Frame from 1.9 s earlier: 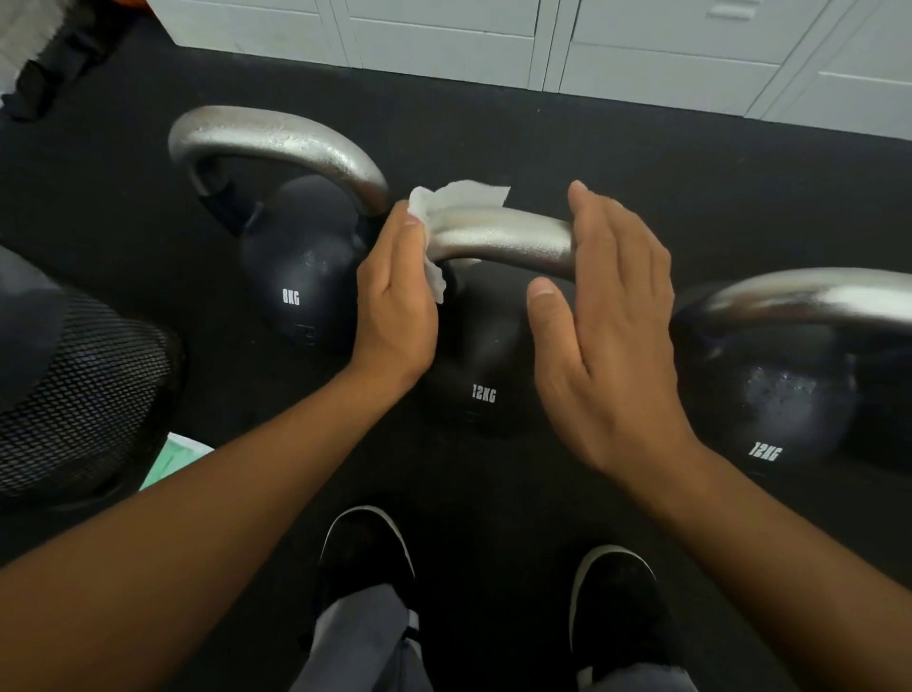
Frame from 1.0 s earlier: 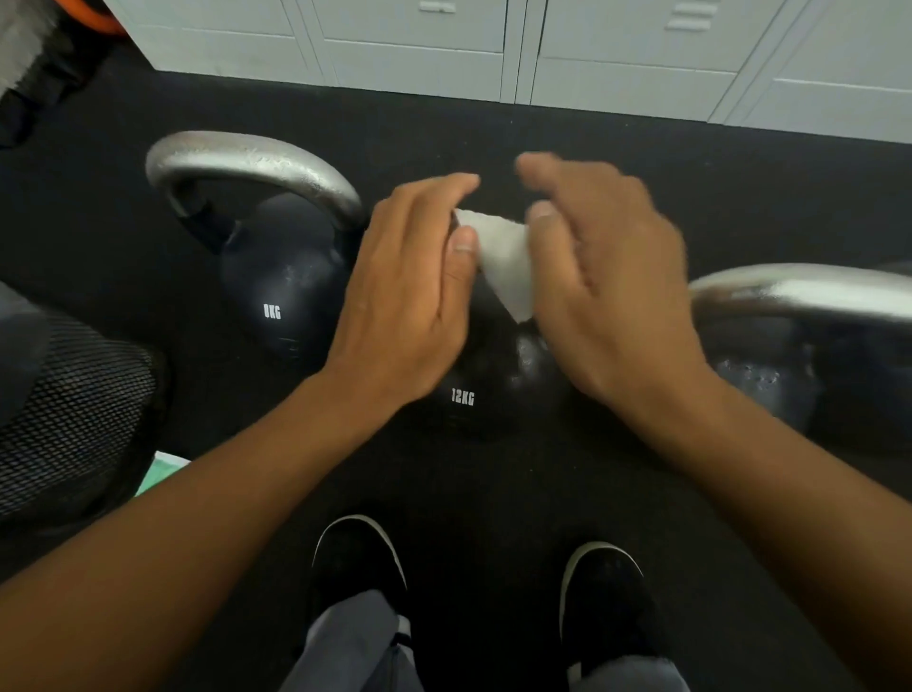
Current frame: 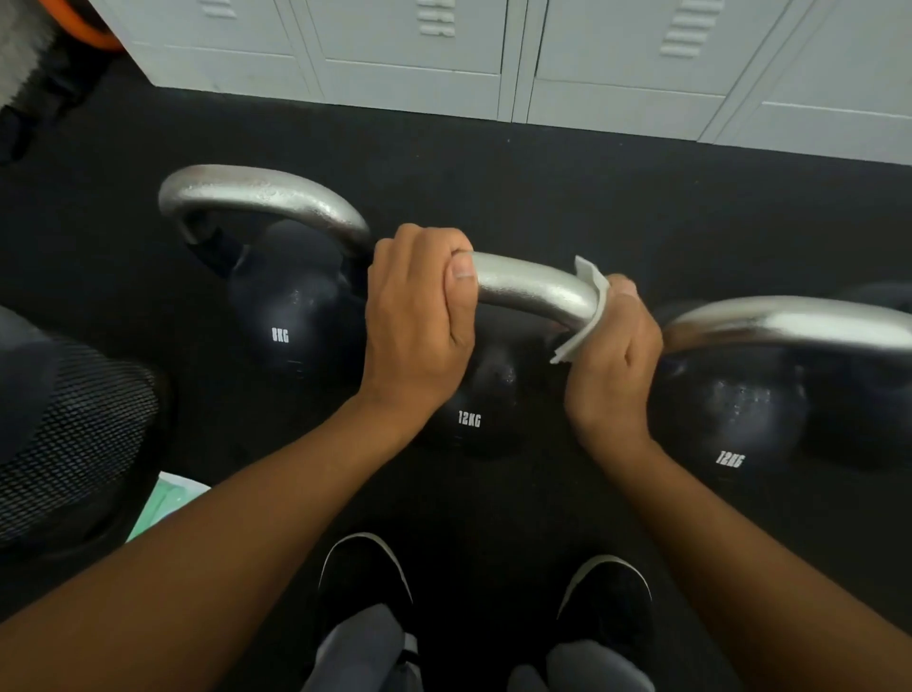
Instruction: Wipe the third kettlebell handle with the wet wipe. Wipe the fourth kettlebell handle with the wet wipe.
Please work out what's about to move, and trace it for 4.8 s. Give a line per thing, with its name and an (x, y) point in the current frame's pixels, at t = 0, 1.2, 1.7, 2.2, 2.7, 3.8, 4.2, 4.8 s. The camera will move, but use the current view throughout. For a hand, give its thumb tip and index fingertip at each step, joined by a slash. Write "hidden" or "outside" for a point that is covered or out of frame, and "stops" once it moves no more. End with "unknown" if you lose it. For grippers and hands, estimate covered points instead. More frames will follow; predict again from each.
white wet wipe: (590, 307) (597, 323) (596, 316) (590, 306) (547, 255) (414, 280) (314, 259) (324, 274)
left hand: (449, 245)/(457, 261) (485, 278)/(464, 269) (485, 275)/(463, 268) (482, 279)/(463, 266) (479, 281)/(466, 266) (392, 300)/(380, 232) (303, 248)/(303, 226) (302, 218)/(296, 209)
right hand: (617, 289)/(581, 325) (618, 312)/(573, 312) (616, 300)/(579, 328) (615, 296)/(585, 322) (575, 256)/(556, 289) (425, 301)/(419, 269) (290, 310)/(283, 225) (350, 265)/(319, 238)

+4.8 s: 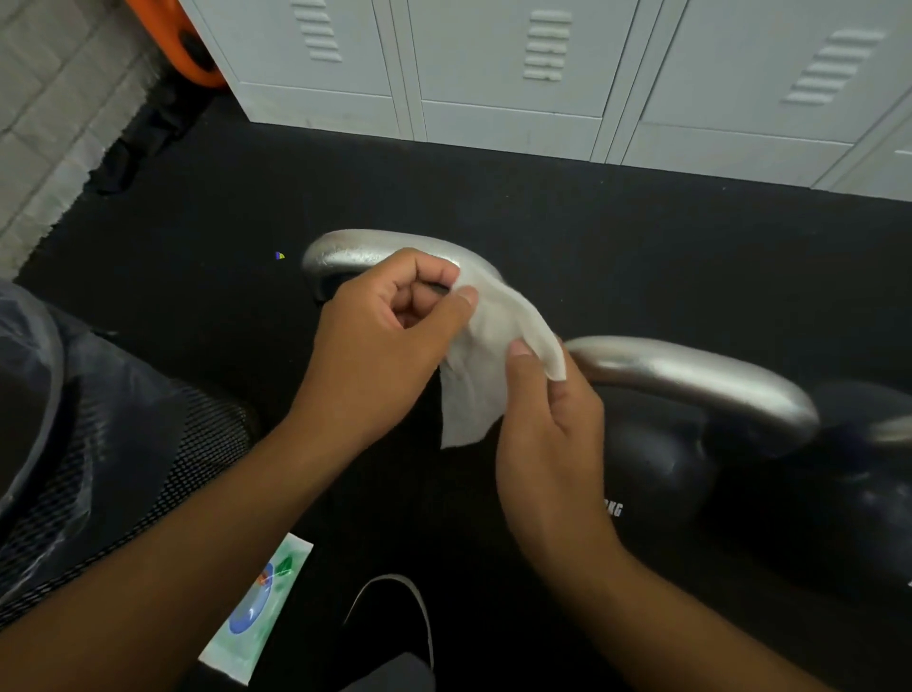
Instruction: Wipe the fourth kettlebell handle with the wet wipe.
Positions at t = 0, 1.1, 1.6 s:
white wet wipe: (487, 354) (482, 346) (499, 336)
left hand: (468, 294)/(467, 286) (433, 347)/(448, 281) (413, 298)/(450, 277)
right hand: (517, 346)/(482, 315) (443, 385)/(505, 311) (481, 342)/(503, 299)

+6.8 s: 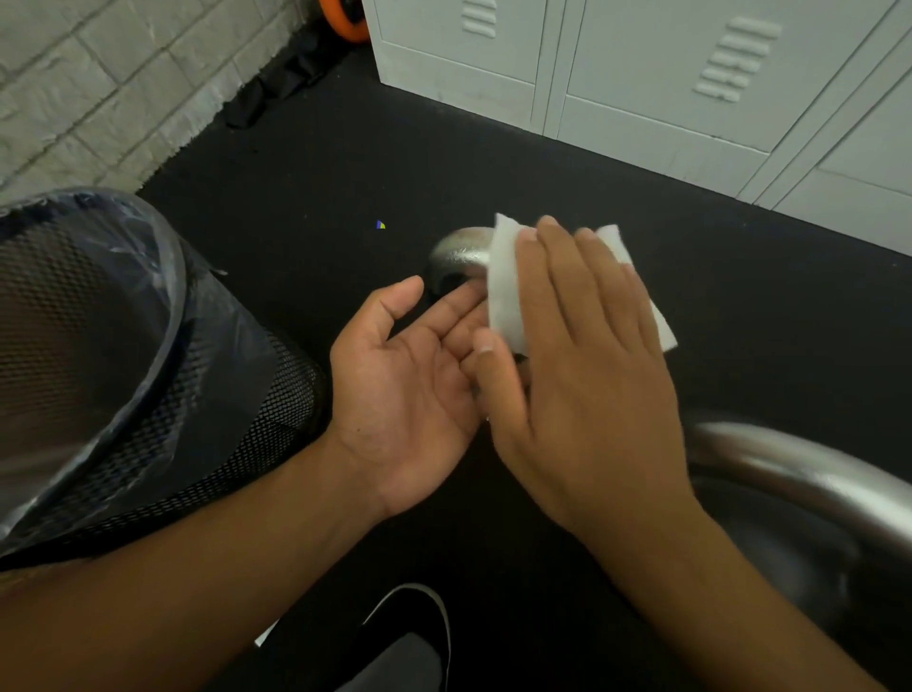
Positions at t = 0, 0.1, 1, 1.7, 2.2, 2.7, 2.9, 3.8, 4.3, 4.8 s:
white wet wipe: (549, 282) (536, 285) (507, 283) (554, 284) (543, 264) (524, 258) (497, 243) (491, 245) (479, 243) (474, 242)
left hand: (422, 289)/(500, 287) (415, 285)/(495, 285) (410, 283)/(492, 283) (491, 310)/(520, 244) (513, 291)/(505, 220) (502, 275)/(499, 213) (472, 250)/(475, 207) (457, 279)/(466, 207) (458, 271)/(451, 217) (440, 264)/(453, 217)
right hand: (508, 324)/(554, 229) (521, 321)/(563, 239) (481, 310)/(514, 230) (569, 345)/(606, 246) (553, 355)/(599, 252) (538, 336)/(572, 243) (528, 333)/(563, 239) (508, 333)/(546, 229) (500, 296)/(526, 226) (497, 303)/(517, 226)

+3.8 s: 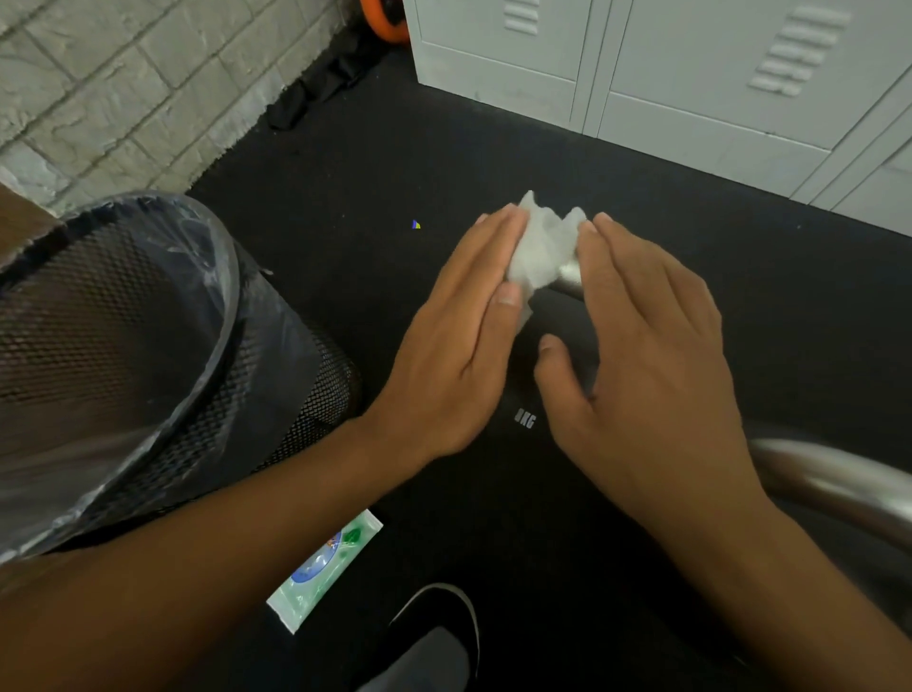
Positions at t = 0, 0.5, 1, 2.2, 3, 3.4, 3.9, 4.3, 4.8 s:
white wet wipe: (539, 248) (526, 247) (519, 245) (483, 260) (481, 276) (478, 291) (472, 307) stops
left hand: (502, 282)/(513, 210) (504, 275)/(497, 219) (485, 267)/(498, 219) (461, 252)/(505, 248) (458, 275)/(485, 245) (468, 275)/(503, 264) (467, 280)/(502, 286) (465, 281)/(507, 303) (464, 279)/(496, 323)
right hand: (554, 338)/(596, 232) (549, 301)/(575, 230) (544, 308)/(566, 229) (542, 312)/(557, 233) (539, 321)/(558, 233) (539, 322)/(563, 232) (532, 335)/(560, 235) (478, 410)/(478, 347) (468, 398)/(466, 325)

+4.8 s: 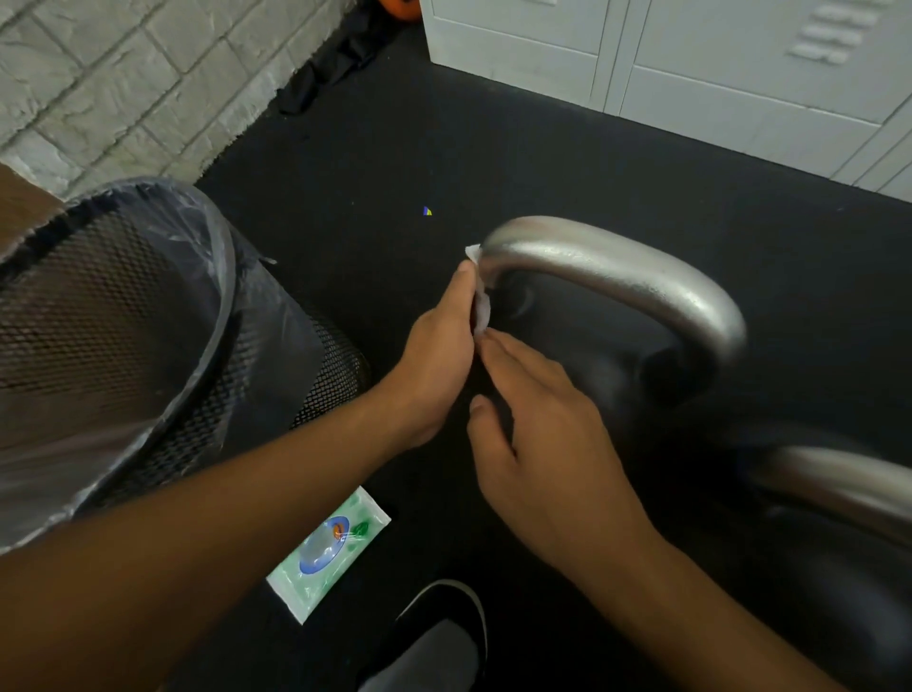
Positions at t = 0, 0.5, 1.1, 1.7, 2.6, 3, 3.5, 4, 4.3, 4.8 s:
white wet wipe: (480, 295) (482, 288) (494, 278) (494, 274) (500, 272) (529, 278) (542, 300) (559, 299) (562, 261) (576, 252)
left hand: (472, 268)/(507, 315) (472, 269)/(510, 293) (440, 283)/(481, 266) (427, 251)/(469, 210) (445, 235)/(498, 216) (483, 262)/(509, 202) (488, 268)/(510, 201) (483, 263)/(504, 201) (489, 271)/(505, 203) (488, 273)/(499, 208)
right hand: (475, 394)/(474, 317) (467, 394)/(460, 319) (479, 392)/(463, 326) (463, 331)/(484, 244) (459, 350)/(472, 261) (484, 371)/(484, 255) (508, 376)/(500, 257) (568, 344)/(531, 282) (554, 308)/(528, 237) (582, 300)/(566, 215)

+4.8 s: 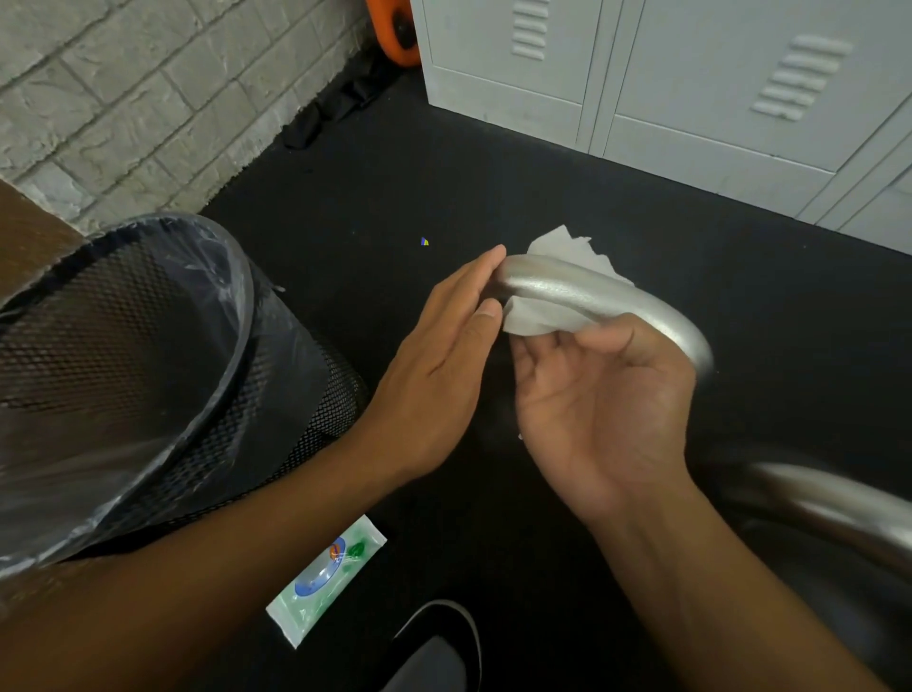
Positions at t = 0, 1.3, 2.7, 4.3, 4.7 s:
white wet wipe: (563, 288) (597, 352) (617, 381) (639, 387) (634, 381)
left hand: (485, 305)/(494, 246) (540, 316)/(603, 295) (602, 336)/(665, 315) (649, 422)/(642, 409) (629, 412)/(612, 433)
right hand: (569, 331)/(554, 257) (649, 415)/(602, 336) (692, 367)/(684, 296) (726, 413)/(716, 323) (719, 417)/(710, 327)

